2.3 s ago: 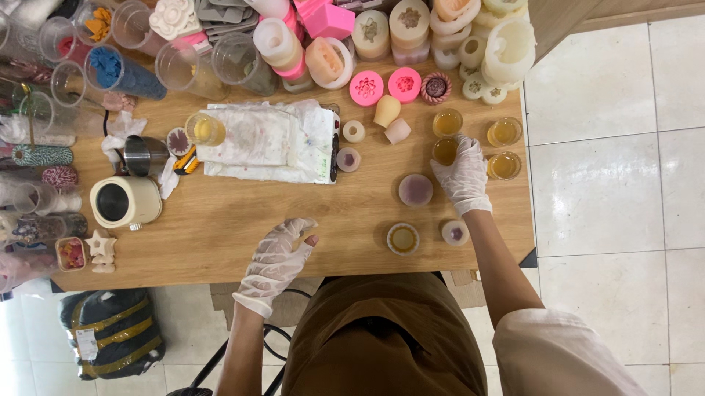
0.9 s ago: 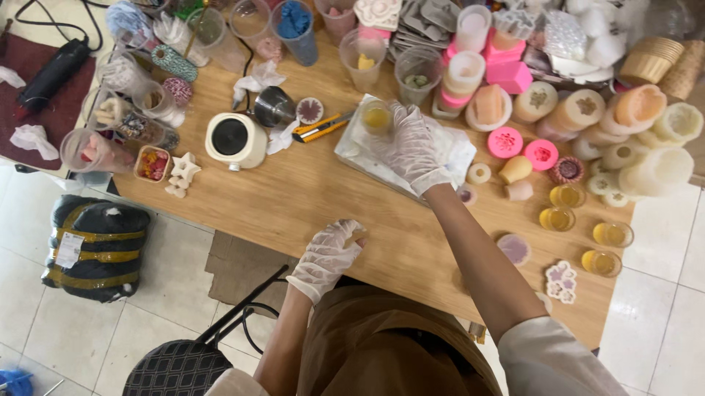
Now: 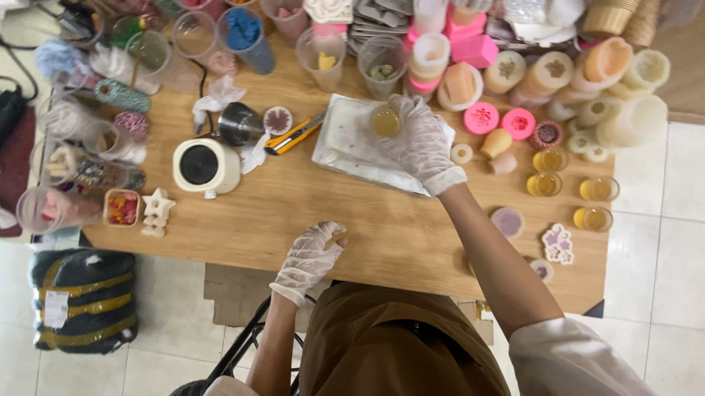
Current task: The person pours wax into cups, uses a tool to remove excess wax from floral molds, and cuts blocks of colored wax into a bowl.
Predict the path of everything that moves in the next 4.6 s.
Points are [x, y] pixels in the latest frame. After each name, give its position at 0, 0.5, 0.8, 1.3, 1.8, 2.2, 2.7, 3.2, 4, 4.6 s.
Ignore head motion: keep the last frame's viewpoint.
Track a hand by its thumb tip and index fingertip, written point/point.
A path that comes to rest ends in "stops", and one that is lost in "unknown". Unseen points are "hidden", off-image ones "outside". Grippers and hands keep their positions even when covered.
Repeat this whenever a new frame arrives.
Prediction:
small clear cup of yellow wax: [386, 121] [527, 179] [548, 207] [551, 208] [552, 215] stops
small round mold with purple wax: [454, 179] [454, 179] [454, 179] [454, 179] [454, 179] [454, 179] [454, 179] [461, 187] [340, 246] [167, 214]
left hand: [345, 240]/[340, 227] [410, 243]/[402, 230] [429, 249]/[420, 235] [441, 262]/[430, 248] [449, 263]/[439, 250] [577, 278]/[558, 278] [500, 266]/[492, 264] [359, 267]/[364, 270] [313, 232]/[345, 226] [150, 210]/[193, 186]
right hand: [380, 137]/[393, 100] [510, 188]/[536, 161] [534, 213]/[560, 188] [538, 219]/[559, 194] [556, 219]/[574, 203] [570, 201]/[522, 189] [468, 205]/[489, 176] [451, 197]/[468, 177] [344, 273]/[337, 222] [316, 163]/[322, 161]

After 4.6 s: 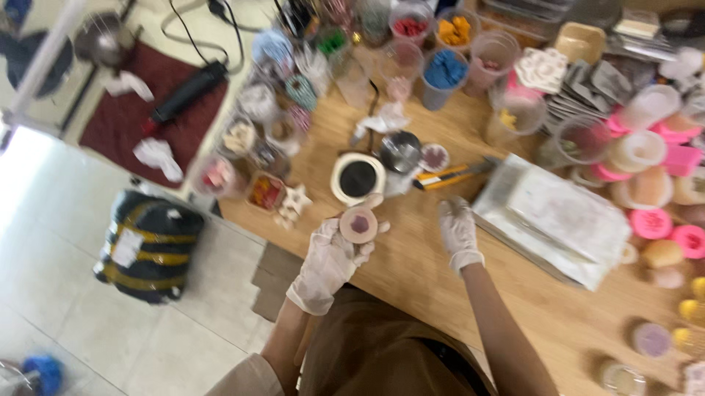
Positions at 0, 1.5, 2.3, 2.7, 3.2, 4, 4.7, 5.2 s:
small round mold with purple wax: [358, 224] [256, 206] [275, 116] [288, 77] [264, 85] [301, 79] [327, 71] [312, 55]
yellow utility knife: [452, 175] [423, 180] [408, 153] [403, 142] [404, 143] [361, 130] [368, 103] [368, 97]
left hand: [341, 213]/[376, 200] [251, 204]/[285, 186] [270, 127]/[308, 121] [279, 87]/[322, 91] [254, 94]/[292, 95] [295, 75]/[322, 84] [327, 65]/[340, 77] [323, 54]/[343, 79]
right hand: [445, 201]/[445, 198] [426, 194]/[420, 182] [408, 168]/[415, 158] [417, 149]/[411, 148] [420, 149]/[412, 153] [371, 153]/[378, 129] [382, 125]/[387, 100] [379, 118]/[384, 93]

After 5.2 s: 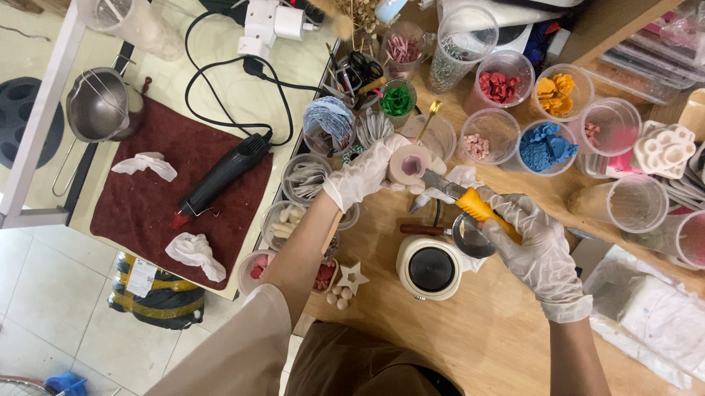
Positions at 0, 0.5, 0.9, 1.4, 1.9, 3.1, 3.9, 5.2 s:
small round mold with purple wax: [411, 165] [410, 173] [408, 175] [380, 170] [379, 173] [419, 301] [506, 352] outside
yellow utility knife: [471, 204] [472, 205] [468, 204] [473, 195] [483, 199] [516, 301] stops
left hand: [407, 139]/[429, 165] [417, 156]/[420, 181] [420, 154]/[424, 169] [378, 146]/[398, 177] [364, 152]/[385, 165] [434, 328]/[459, 323] [535, 365]/[545, 362] outside
right hand: [481, 226]/[490, 196] [483, 228]/[484, 194] [483, 227]/[484, 194] [493, 190]/[469, 194] [510, 197]/[468, 190] [505, 321]/[525, 309] outside outside

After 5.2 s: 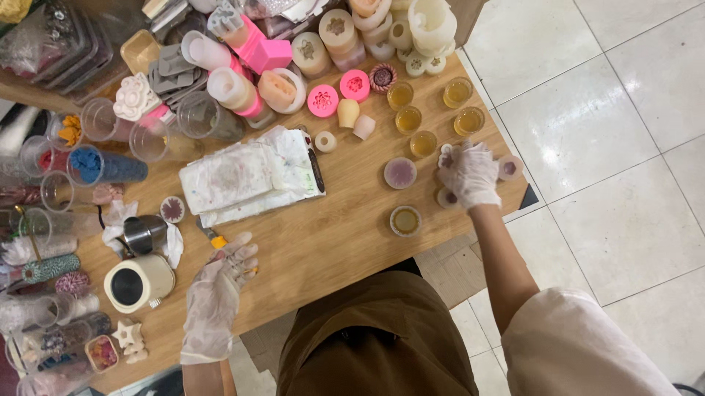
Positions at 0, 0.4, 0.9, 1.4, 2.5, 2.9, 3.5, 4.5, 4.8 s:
yellow utility knife: [216, 239] [216, 239] [216, 239] [226, 240] [75, 222] [60, 224] [69, 219] [63, 225] [70, 217]
white multi-flower silicone mold: [453, 161] [448, 168] [149, 293] outside outside outside outside outside outside
left hand: [220, 260]/[241, 242] [226, 257]/[246, 241] [233, 278]/[240, 259] [22, 361]/[45, 323] outside [4, 236]/[1, 224] [24, 233]/[52, 225] [20, 239]/[43, 229] [12, 240]/[38, 236]
right hand: [440, 168]/[462, 152] [444, 159]/[461, 173] [206, 275]/[211, 246] [211, 273]/[218, 236] [45, 245]/[50, 223] [44, 239]/[17, 219] [59, 230]/[23, 216] [51, 241]/[14, 223] [51, 236]/[31, 214]

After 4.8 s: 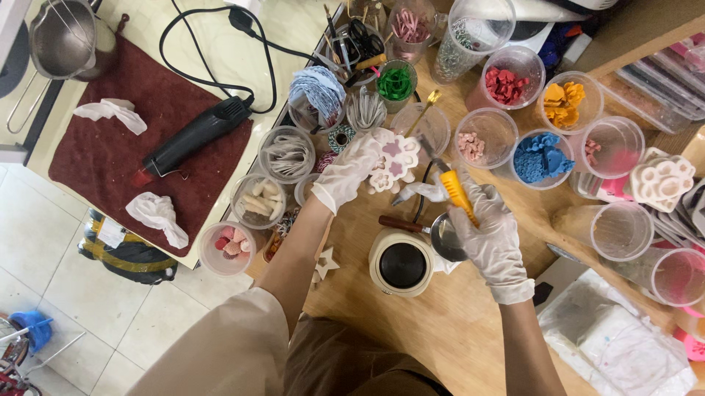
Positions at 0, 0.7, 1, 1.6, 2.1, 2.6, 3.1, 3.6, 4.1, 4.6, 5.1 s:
yellow utility knife: [452, 185] [448, 189] [450, 186] [455, 197] [457, 193] [459, 191] [453, 187] [450, 207] [449, 195] [459, 193] [468, 184]
white multi-flower silicone mold: [393, 161] [391, 154] [392, 156] [390, 167] [396, 159] [402, 160] [405, 155] [397, 146] [401, 144] [414, 142] [422, 134]
left hand: [382, 133]/[394, 149] [388, 129]/[395, 141] [391, 128]/[400, 132] [394, 140]/[400, 144] [385, 134]/[396, 132] [390, 136]/[400, 135] [394, 135]/[402, 136] [388, 127]/[394, 121] [379, 127]/[388, 119] [403, 129]/[408, 128] [421, 121]/[421, 109]
right hand: [450, 212]/[460, 171] [456, 216]/[458, 170] [461, 217]/[458, 169] [475, 226]/[462, 177] [468, 224]/[469, 177] [465, 220]/[469, 176] [459, 217]/[467, 170] [461, 200]/[453, 191] [456, 205]/[453, 193] [461, 226]/[477, 183] [467, 209]/[481, 177]

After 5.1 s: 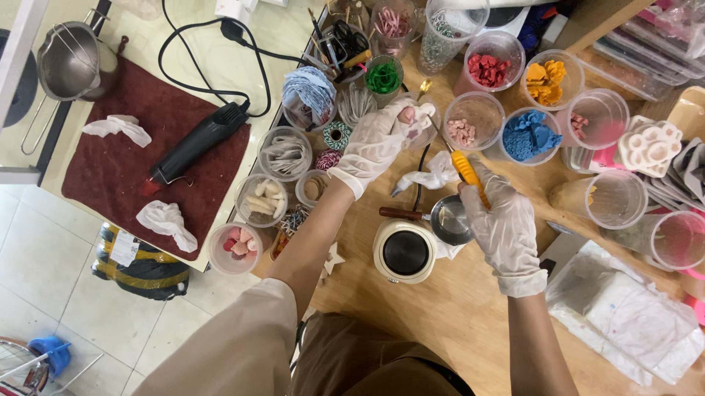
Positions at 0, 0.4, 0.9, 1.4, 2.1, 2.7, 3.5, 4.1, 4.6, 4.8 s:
yellow utility knife: [462, 166] [463, 192] [455, 181] [447, 189] [455, 177] [503, 320] outside outside stops
white multi-flower silicone mold: [414, 124] [414, 133] [413, 139] [409, 141] [386, 131] [381, 186] [457, 291] [458, 320] [457, 311] [452, 299]
left hand: [412, 111]/[412, 101] [400, 115]/[409, 100] [401, 121]/[402, 132] [395, 121]/[402, 120] [366, 114]/[377, 112] [358, 168]/[368, 163] [439, 280]/[450, 254] [435, 291]/[445, 292] [437, 280]/[442, 273] [438, 269]/[440, 274]
right hand: [462, 190]/[473, 159] [478, 188]/[462, 192] [465, 185]/[454, 181] [464, 181]/[441, 190] [453, 197]/[464, 166] [485, 325]/[504, 306] [499, 325]/[482, 313] [506, 322]/[489, 311] [477, 323]/[468, 322] [471, 308]/[461, 305]

